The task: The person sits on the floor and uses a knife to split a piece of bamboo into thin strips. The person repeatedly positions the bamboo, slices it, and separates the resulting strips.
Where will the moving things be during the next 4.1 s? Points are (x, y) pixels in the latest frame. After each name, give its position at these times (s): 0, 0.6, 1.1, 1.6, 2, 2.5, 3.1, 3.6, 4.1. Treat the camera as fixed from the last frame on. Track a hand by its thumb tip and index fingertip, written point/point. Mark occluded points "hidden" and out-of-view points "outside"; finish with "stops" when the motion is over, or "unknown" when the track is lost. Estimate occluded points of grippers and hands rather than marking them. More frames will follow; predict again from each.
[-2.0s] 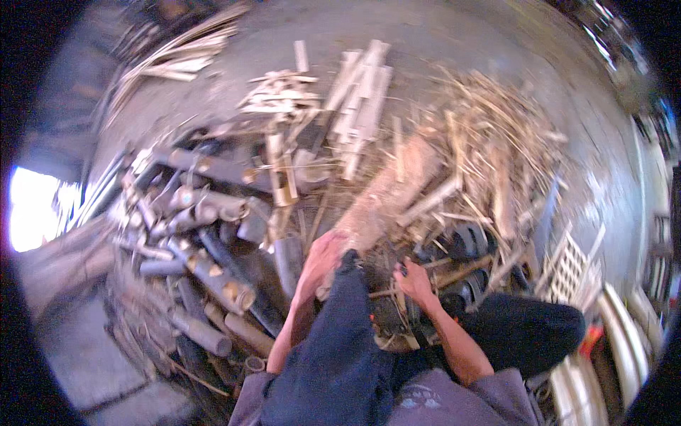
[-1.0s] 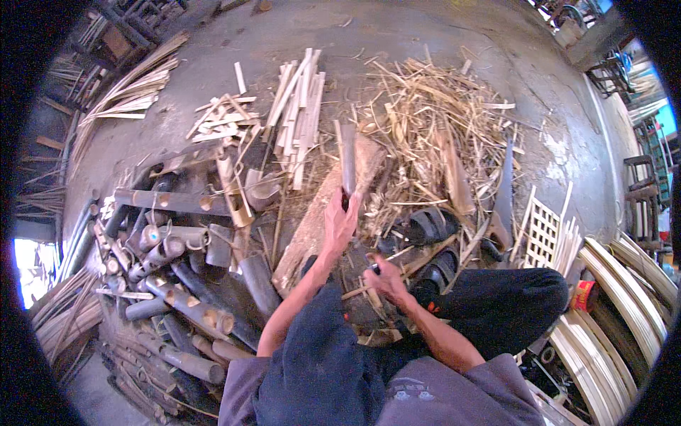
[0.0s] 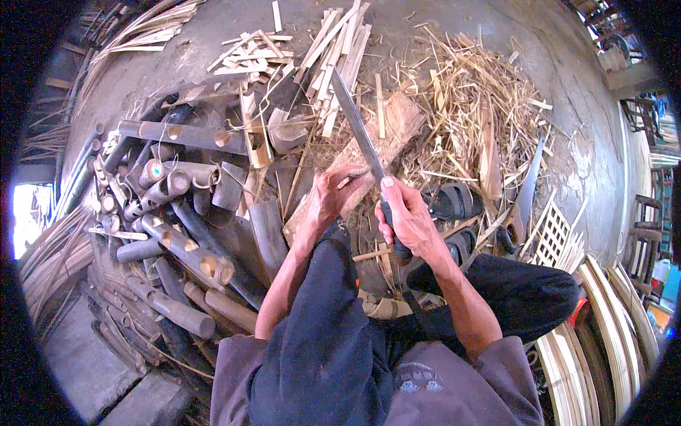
long knife with black handle: (368, 152) (362, 146) (356, 154) (371, 180) (370, 198) (423, 181) (334, 197) (411, 109) (369, 150)
short flat bamboo piece: (356, 176) (357, 174) (357, 181) (368, 161) (352, 166) (300, 114) (330, 166) (330, 202) (341, 171)
left hand: (363, 181)/(361, 171) (361, 178)/(361, 167) (347, 184)/(336, 160) (364, 161)/(360, 156) (350, 161)/(344, 154) (305, 116)/(314, 116) (342, 210)/(344, 203) (327, 241)/(328, 233) (327, 192)/(337, 203)
right hand: (385, 181)/(370, 185) (380, 188)/(375, 168) (377, 194)/(380, 172) (372, 206)/(376, 185) (380, 233)/(384, 233) (415, 210)/(415, 213) (376, 206)/(376, 194) (422, 146)/(428, 147) (400, 172)/(403, 165)

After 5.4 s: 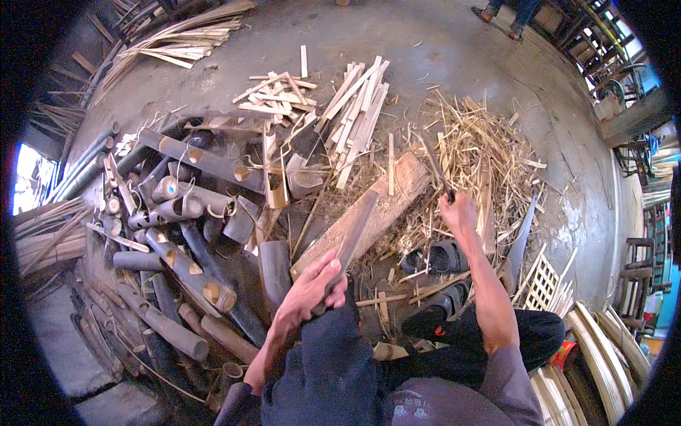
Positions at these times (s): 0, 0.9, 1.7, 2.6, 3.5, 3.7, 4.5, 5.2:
long knife with black handle: (437, 170) (368, 246) (377, 252) (343, 244) (325, 250) (305, 237) (325, 247) (337, 231)
short flat bamboo piece: (351, 241) (325, 247) (313, 223) (328, 228) (327, 229) (325, 227) (321, 226) (312, 231)
left hand: (340, 263)/(347, 250) (302, 270)/(297, 255) (285, 223)/(291, 219) (310, 227)/(314, 237) (299, 228)/(300, 240) (296, 225)/(296, 241) (289, 225)/(298, 244) (290, 227)/(299, 242)
right hand: (435, 201)/(439, 201) (373, 283)/(379, 269) (384, 282)/(391, 273) (345, 263)/(353, 261) (341, 269)/(348, 265) (334, 269)/(342, 268) (334, 265)/(344, 264) (349, 257)/(357, 260)

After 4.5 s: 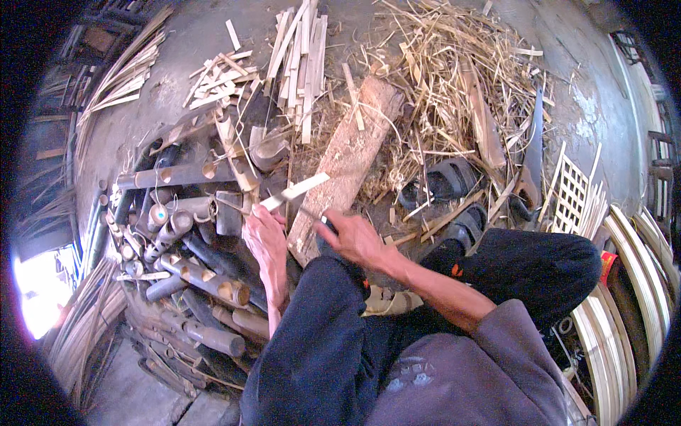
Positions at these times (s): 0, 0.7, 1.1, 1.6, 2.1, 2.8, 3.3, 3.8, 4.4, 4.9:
long knife with black handle: (304, 211) (318, 186) (339, 182) (342, 183) (335, 190) (318, 211) (334, 200) (332, 184) (350, 181) (356, 151)
short flat bamboo piece: (293, 192) (285, 200) (289, 192) (306, 211) (303, 209) (295, 196) (296, 194) (299, 192) (308, 204) (297, 170)
left hand: (257, 205)/(276, 217) (259, 206)/(278, 215) (251, 204)/(260, 196) (312, 203)/(314, 210) (274, 223)/(291, 212) (274, 205)/(278, 208) (274, 199)/(279, 207) (277, 196)/(288, 200) (268, 213)/(304, 196) (313, 183)/(314, 179)
right hand: (318, 228)/(332, 221) (338, 211)/(351, 210) (356, 204)/(368, 202) (362, 209)/(373, 204) (356, 215)/(369, 210) (335, 219)/(350, 216) (348, 220)/(361, 214) (349, 209)/(362, 208) (370, 204)/(378, 205) (382, 185)/(390, 189)

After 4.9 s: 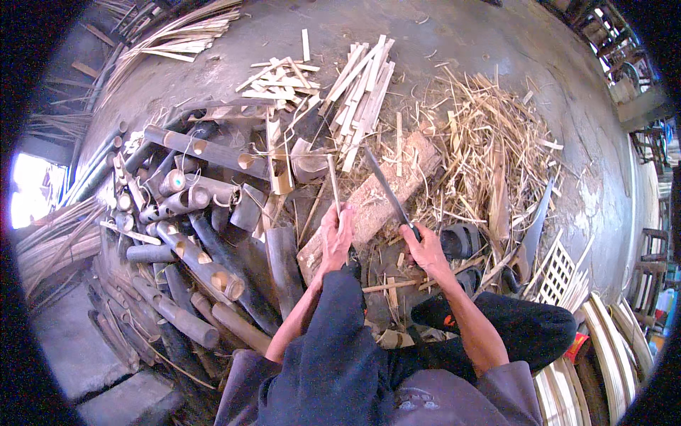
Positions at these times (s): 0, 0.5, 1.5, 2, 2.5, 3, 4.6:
long knife with black handle: (390, 193) (402, 191) (379, 211) (377, 206) (365, 201) (348, 196) (351, 247)
short flat bamboo piece: (336, 192) (349, 202) (374, 224) (374, 221) (365, 224) (339, 218) (333, 229)
left hand: (348, 209)/(348, 205) (358, 204)/(359, 190) (375, 236)/(374, 223) (378, 234)/(376, 220) (370, 236)/(367, 216) (342, 216)/(354, 218) (314, 227)/(317, 238)
right hand: (405, 229)/(409, 235) (405, 249)/(411, 210) (396, 236)/(386, 266) (390, 239)/(376, 244) (376, 250)/(371, 226) (368, 249)/(366, 221) (363, 263)/(361, 275)

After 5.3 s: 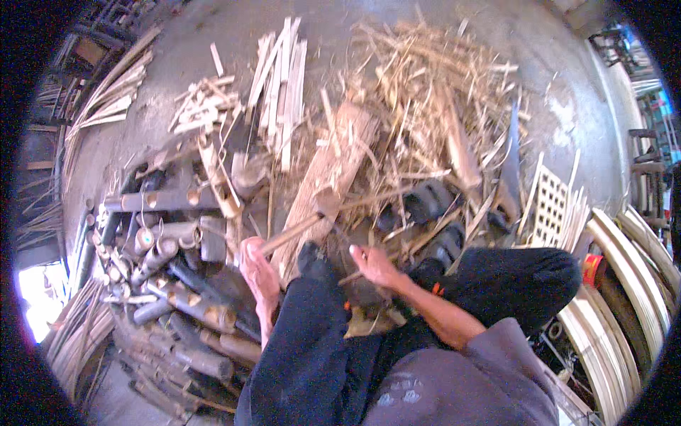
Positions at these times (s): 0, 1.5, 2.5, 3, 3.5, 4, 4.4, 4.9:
long knife with black handle: (337, 228) (309, 203) (312, 201) (305, 197) (301, 192) (297, 198) (296, 201) (286, 202)
short flat bamboo piece: (287, 234) (320, 211) (322, 213) (323, 212) (319, 213) (314, 218) (317, 219) (309, 226)
left hand: (248, 244)/(259, 242) (329, 220)/(321, 210) (330, 220)/(325, 210) (330, 220)/(325, 210) (327, 222)/(321, 213) (320, 225)/(315, 214) (327, 228)/(312, 210) (300, 244)/(289, 228)
right hand: (351, 250)/(358, 261) (334, 225)/(338, 256) (331, 233)/(327, 229) (330, 236)/(325, 219) (326, 240)/(324, 216) (325, 245)/(320, 221) (328, 251)/(321, 225) (328, 244)/(323, 222)

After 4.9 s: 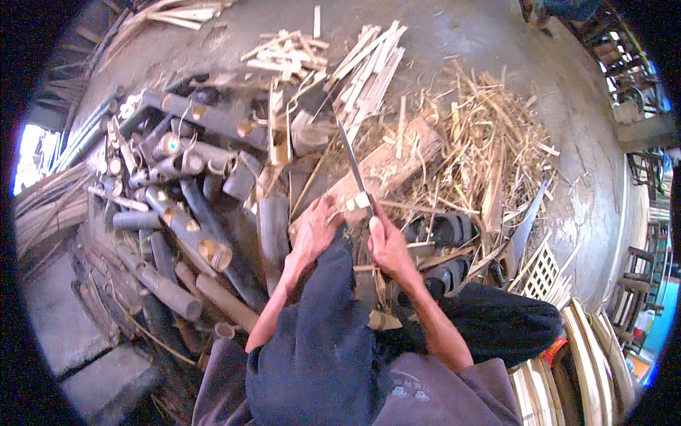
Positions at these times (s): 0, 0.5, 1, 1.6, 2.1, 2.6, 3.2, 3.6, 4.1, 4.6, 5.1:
long knife with black handle: (355, 170) (362, 167) (370, 175) (382, 179) (375, 190) (366, 190) (343, 208) (381, 208) (366, 211) (331, 214) (346, 220)
short flat bamboo piece: (354, 203) (370, 179) (383, 172) (408, 173) (401, 173) (395, 172) (351, 168) (296, 150) (308, 167) (332, 196) (329, 195)
thin pale bamboo strip: hidden hidden hidden hidden hidden hidden (335, 196) (329, 197) (321, 199) stops
left hand: (338, 216)/(335, 197) (382, 180)/(369, 161) (389, 175)/(388, 163) (415, 181)/(412, 166) (409, 179)/(408, 165) (408, 175)/(401, 169) (364, 155)/(355, 148) (284, 134)/(276, 144) (281, 157)/(283, 164) (314, 189)/(312, 198) (311, 191)/(314, 196)
right hand: (378, 224)/(377, 204) (367, 213)/(376, 196) (375, 206)/(377, 207) (384, 216)/(381, 213) (377, 222)/(380, 228) (369, 223)/(374, 221) (349, 238)/(349, 240) (378, 244)/(377, 241) (375, 245)/(386, 224) (346, 251)/(354, 246) (359, 249)/(366, 252)

